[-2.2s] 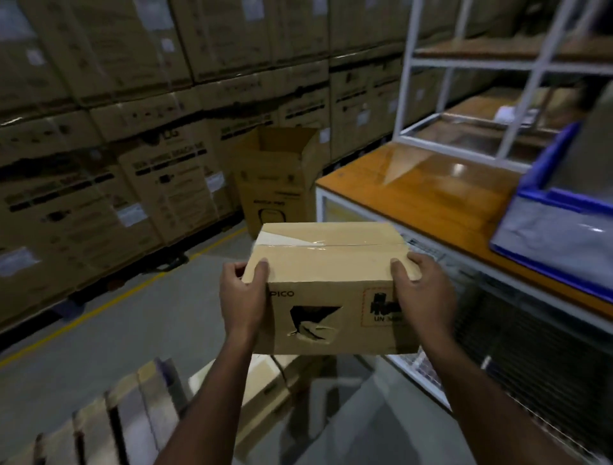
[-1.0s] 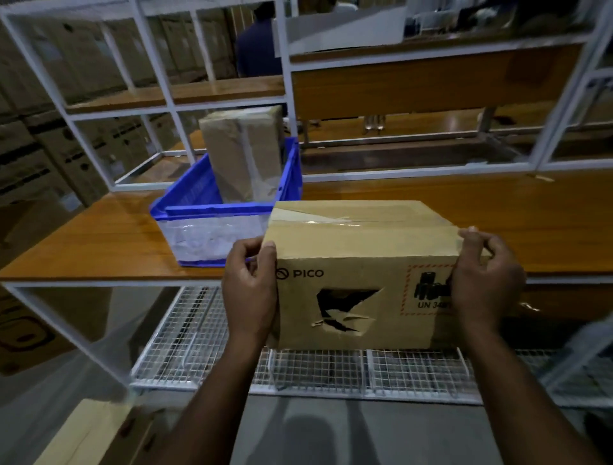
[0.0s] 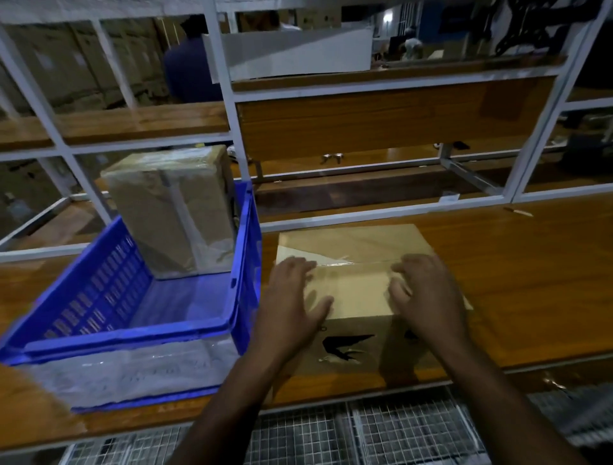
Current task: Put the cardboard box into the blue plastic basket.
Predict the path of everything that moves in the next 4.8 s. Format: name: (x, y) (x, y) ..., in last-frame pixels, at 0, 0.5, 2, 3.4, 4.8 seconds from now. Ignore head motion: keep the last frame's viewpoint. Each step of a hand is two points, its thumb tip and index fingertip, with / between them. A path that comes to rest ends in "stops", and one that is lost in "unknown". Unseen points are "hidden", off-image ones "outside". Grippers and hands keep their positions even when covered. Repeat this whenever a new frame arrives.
cardboard box with torn hole: (359, 297) (370, 290) (372, 297) (373, 267) (373, 265)
left hand: (332, 295)/(316, 259) (369, 313)/(354, 285) (349, 266)/(336, 245) (327, 300)/(272, 245) (357, 240)/(340, 217)
right hand: (393, 283)/(392, 272) (385, 284)/(384, 282) (349, 258)/(343, 241) (426, 248)/(457, 228) (351, 227)/(354, 226)

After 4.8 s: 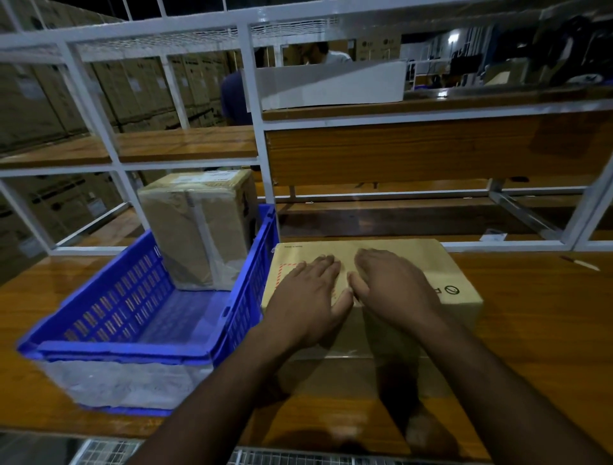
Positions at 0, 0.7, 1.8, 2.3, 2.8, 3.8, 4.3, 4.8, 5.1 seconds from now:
cardboard box with torn hole: (369, 314) (371, 314) (367, 301) (367, 335) (371, 335) (373, 334) (370, 334) (365, 333) (364, 335)
left hand: (351, 287)/(342, 256) (336, 274)/(321, 243) (313, 302)/(264, 249) (310, 326)/(284, 307) (342, 335)/(332, 299) (350, 309)/(341, 280) (338, 302)/(325, 274) (328, 299)/(308, 270) (319, 297)/(280, 273)
right hand: (350, 270)/(356, 267) (354, 267)/(372, 245) (415, 262)/(471, 225) (432, 312)/(460, 314) (382, 335)/(382, 318) (352, 300)/(355, 282) (360, 289)/(369, 272) (385, 282)/(399, 277) (399, 283)/(425, 279)

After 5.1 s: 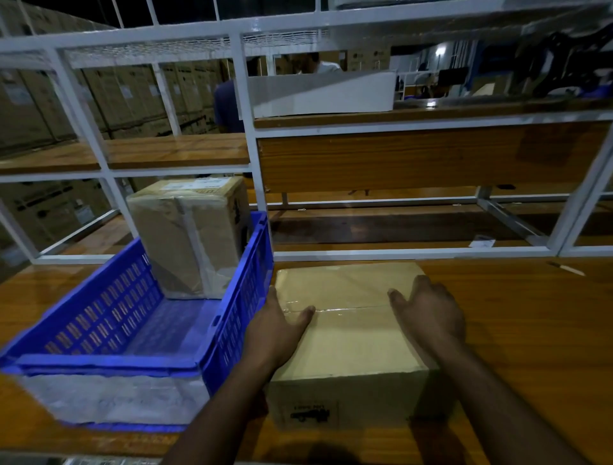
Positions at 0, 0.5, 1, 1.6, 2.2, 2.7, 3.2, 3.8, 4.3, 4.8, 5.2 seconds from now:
cardboard box with torn hole: (356, 343) (357, 314) (349, 316) (356, 311) (356, 314) (383, 296) (351, 304) (347, 302) (350, 299) (348, 301) (361, 263)
left hand: (311, 304)/(272, 280) (304, 312)/(248, 271) (316, 308)/(273, 258) (318, 304)/(296, 269) (304, 316)/(269, 273) (319, 339)/(298, 330) (317, 287)/(293, 229) (318, 280)/(298, 245) (312, 293)/(265, 243) (306, 367)/(291, 342) (302, 317)/(288, 285)
right hand: (391, 290)/(417, 285) (404, 313)/(469, 257) (386, 294)/(416, 261) (368, 289)/(385, 275) (422, 305)/(448, 299) (355, 245)/(373, 207) (321, 274)/(335, 248) (366, 266)/(390, 242) (382, 294)/(439, 239) (380, 366)/(399, 335) (429, 287)/(432, 272)

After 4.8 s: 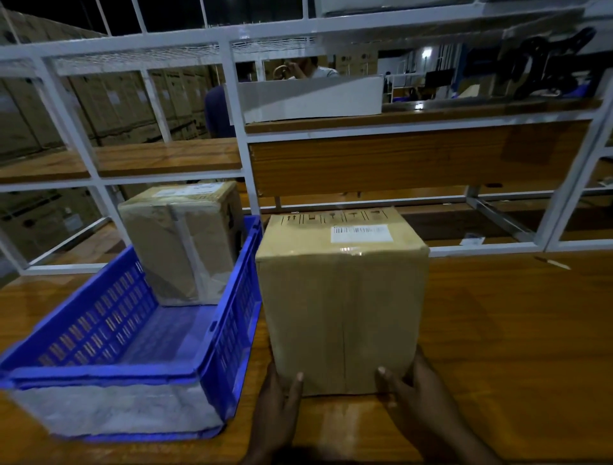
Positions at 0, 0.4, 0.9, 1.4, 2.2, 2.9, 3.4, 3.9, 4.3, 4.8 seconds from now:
cardboard box with torn hole: (343, 302) (355, 264) (359, 288) (325, 293) (323, 292) (342, 301) (355, 301) (364, 286) (307, 211) (98, 190)
left hand: (303, 369)/(288, 345) (298, 319)/(284, 288) (298, 264)/(292, 240) (306, 256)/(294, 229) (239, 223)/(226, 216) (297, 276)/(300, 287) (278, 249)/(244, 243) (286, 235)/(287, 233) (212, 175)/(193, 148) outside
right hand: (376, 365)/(394, 334) (421, 286)/(423, 271) (404, 250)/(406, 226) (338, 254)/(348, 225) (330, 298)/(361, 250) (396, 224)/(394, 218) (372, 305)/(407, 266) (390, 290)/(434, 245) (366, 195)/(387, 161) (159, 166)/(203, 132)

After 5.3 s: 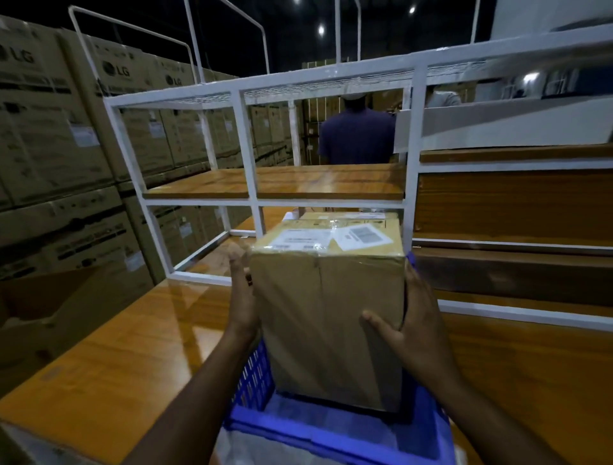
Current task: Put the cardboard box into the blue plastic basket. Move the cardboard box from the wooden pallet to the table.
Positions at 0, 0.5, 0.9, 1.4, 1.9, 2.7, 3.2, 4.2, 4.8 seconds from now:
cardboard box with torn hole: (330, 312) (331, 322) (327, 319) (328, 320) (303, 324) stops
left hand: (241, 246)/(271, 250) (255, 258)/(263, 261) (293, 256)/(295, 243) (301, 261)/(304, 252) (280, 302)/(271, 281) outside unknown
right hand: (361, 310)/(401, 259) (352, 333)/(389, 282) (346, 298)/(381, 251) (346, 294)/(375, 257) (303, 329)/(311, 280) outside unknown

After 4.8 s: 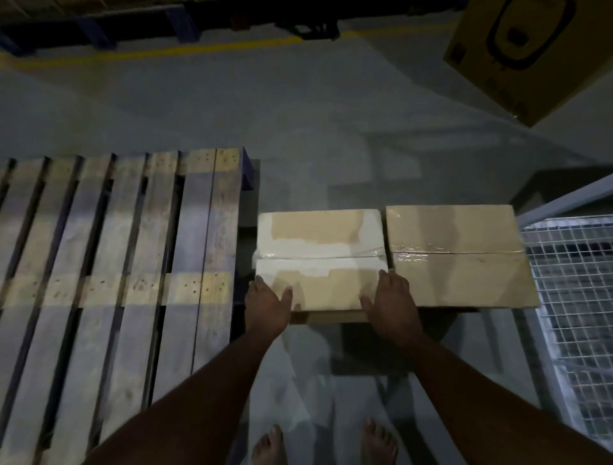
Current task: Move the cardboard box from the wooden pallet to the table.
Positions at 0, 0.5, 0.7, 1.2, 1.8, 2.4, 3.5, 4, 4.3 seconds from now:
cardboard box with white tape: (321, 261) (316, 269) (323, 247) hidden hidden hidden hidden hidden hidden
left hand: (289, 287)/(259, 280) (265, 251)/(234, 244) (237, 196)/(182, 179) unknown
right hand: (361, 294)/(384, 274) (359, 269)/(387, 255) (408, 214)/(437, 199) unknown

